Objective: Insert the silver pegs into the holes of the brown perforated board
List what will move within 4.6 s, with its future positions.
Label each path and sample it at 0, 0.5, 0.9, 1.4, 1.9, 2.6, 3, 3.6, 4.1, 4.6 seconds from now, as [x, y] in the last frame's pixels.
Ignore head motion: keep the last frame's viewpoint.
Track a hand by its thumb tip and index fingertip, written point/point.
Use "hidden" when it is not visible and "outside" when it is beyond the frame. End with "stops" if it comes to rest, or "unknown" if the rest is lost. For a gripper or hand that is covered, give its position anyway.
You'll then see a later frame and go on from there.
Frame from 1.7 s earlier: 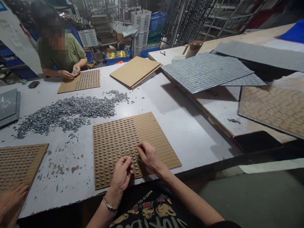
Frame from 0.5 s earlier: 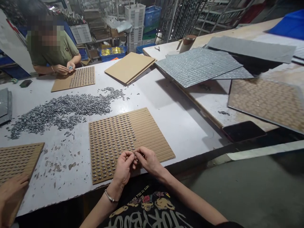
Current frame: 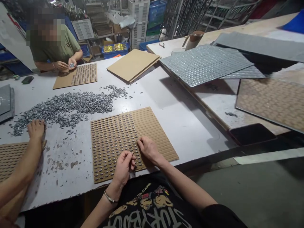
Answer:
left hand: [132, 153]/[132, 156] [134, 154]/[134, 156] [133, 154]/[139, 155] [138, 160]/[137, 162] [134, 156]/[134, 157] [125, 150]/[133, 148] [140, 159]/[140, 164] [123, 156]/[124, 156] [89, 157]/[87, 154] [91, 158]/[92, 156]
right hand: [138, 139]/[140, 144] [140, 141]/[140, 140] [139, 163]/[139, 166] [139, 158]/[138, 159] [141, 144]/[141, 146] [136, 160]/[133, 160] [142, 161]/[141, 161] [141, 147]/[139, 148] [164, 133]/[166, 129] [163, 138]/[161, 135]

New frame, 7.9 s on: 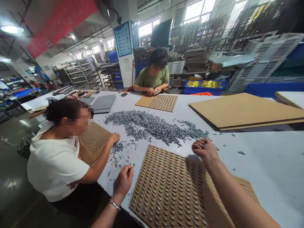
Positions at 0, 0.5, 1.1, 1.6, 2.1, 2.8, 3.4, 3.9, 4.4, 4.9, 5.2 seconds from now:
handful of silver pegs: [201, 144] [197, 176] outside outside outside outside outside outside outside outside outside
left hand: [131, 169]/[133, 169] [168, 177]/[177, 186] [191, 223]/outside outside outside outside outside [189, 223]/outside outside outside outside
right hand: [199, 137]/[205, 141] [169, 186]/[169, 194] outside outside outside [213, 227]/[208, 227] [211, 226]/outside outside/[209, 223] outside outside outside

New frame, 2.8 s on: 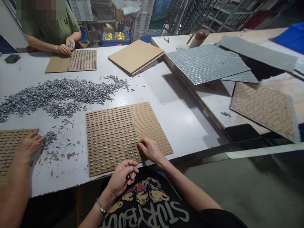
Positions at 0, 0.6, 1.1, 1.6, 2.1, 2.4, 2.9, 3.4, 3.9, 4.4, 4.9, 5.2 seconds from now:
handful of silver pegs: [129, 175] [129, 171] [129, 167] [134, 172] [132, 173] [129, 166] [130, 171] [133, 170] [137, 178] [132, 169] stops
left hand: [134, 168]/[136, 165] [132, 159]/[136, 161] [129, 155]/[135, 156] [133, 157]/[139, 157] [137, 161]/[137, 164] [139, 162]/[137, 166] [132, 158]/[134, 162] [130, 156]/[136, 155] [137, 161]/[142, 166] [140, 165]/[137, 169] [140, 165]/[138, 169] [138, 164]/[136, 168]
right hand: [140, 143]/[138, 145] [139, 143]/[139, 146] [139, 146]/[138, 143] [137, 166]/[134, 166] [140, 161]/[138, 162] [140, 162]/[139, 163] [140, 147]/[139, 149] [138, 164]/[132, 162] [141, 168]/[138, 169] [142, 166]/[140, 166] [143, 164]/[142, 166] [142, 150]/[142, 152]

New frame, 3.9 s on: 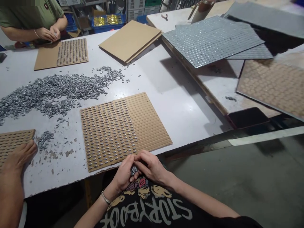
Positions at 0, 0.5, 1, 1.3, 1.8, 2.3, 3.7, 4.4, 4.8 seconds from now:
handful of silver pegs: [134, 171] [129, 163] [128, 163] [127, 163] [130, 168] [134, 174] [131, 169] hidden hidden
left hand: [133, 155]/[140, 159] [136, 159]/[135, 162] [136, 159]/[135, 162] [135, 158]/[133, 161] [132, 155]/[135, 158] [133, 155]/[140, 158] [128, 152]/[136, 153] [139, 161]/[138, 166] [135, 160]/[137, 161]
right hand: [137, 162]/[135, 163] [138, 160]/[137, 159] [140, 157]/[139, 159] [140, 144]/[139, 146] [139, 148]/[137, 148] [135, 166]/[134, 168] [134, 166]/[130, 165] [142, 162]/[142, 164] [142, 151]/[142, 154]

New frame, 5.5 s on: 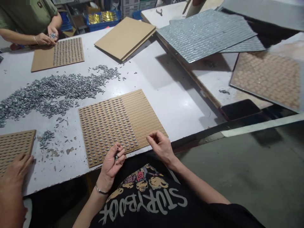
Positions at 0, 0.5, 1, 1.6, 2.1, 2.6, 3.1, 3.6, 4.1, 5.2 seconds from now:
handful of silver pegs: [117, 156] [122, 130] [114, 112] [114, 112] [120, 115] [119, 116] [116, 116] [114, 116] [118, 117] [117, 117]
left hand: [117, 145]/[119, 146] [130, 126]/[127, 127] [116, 104]/[117, 107] [114, 103]/[116, 105] [119, 103]/[124, 110] [123, 107]/[122, 112] [121, 108]/[118, 110] [119, 108]/[117, 109] [122, 108]/[119, 109] [121, 108]/[119, 111]
right hand: [147, 138]/[148, 139] [132, 126]/[131, 129] [125, 98]/[125, 101] [125, 95]/[124, 95] [122, 112]/[118, 111] [125, 110]/[123, 110] [126, 102]/[124, 103] [124, 97]/[123, 99] [123, 107]/[123, 110] [121, 108]/[121, 110]

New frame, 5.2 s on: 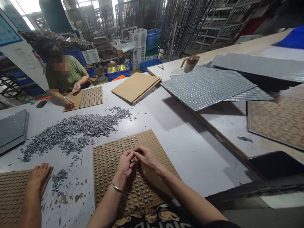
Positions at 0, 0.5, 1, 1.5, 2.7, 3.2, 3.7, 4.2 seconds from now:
handful of silver pegs: [131, 161] [131, 161] [130, 164] [129, 163] [129, 164] [133, 169] [138, 176] [132, 171]
left hand: [135, 152]/[133, 153] [134, 150]/[134, 153] [132, 153]/[133, 156] [131, 153]/[132, 157] [130, 153]/[132, 157] [131, 154]/[137, 157] [142, 165]/[141, 169] [134, 162]/[134, 163]
right hand: [135, 150]/[135, 152] [141, 142]/[140, 145] [140, 139]/[140, 139] [138, 139]/[138, 141] [136, 135]/[137, 136] [134, 166]/[130, 164] [145, 166]/[144, 169] [142, 146]/[141, 146]

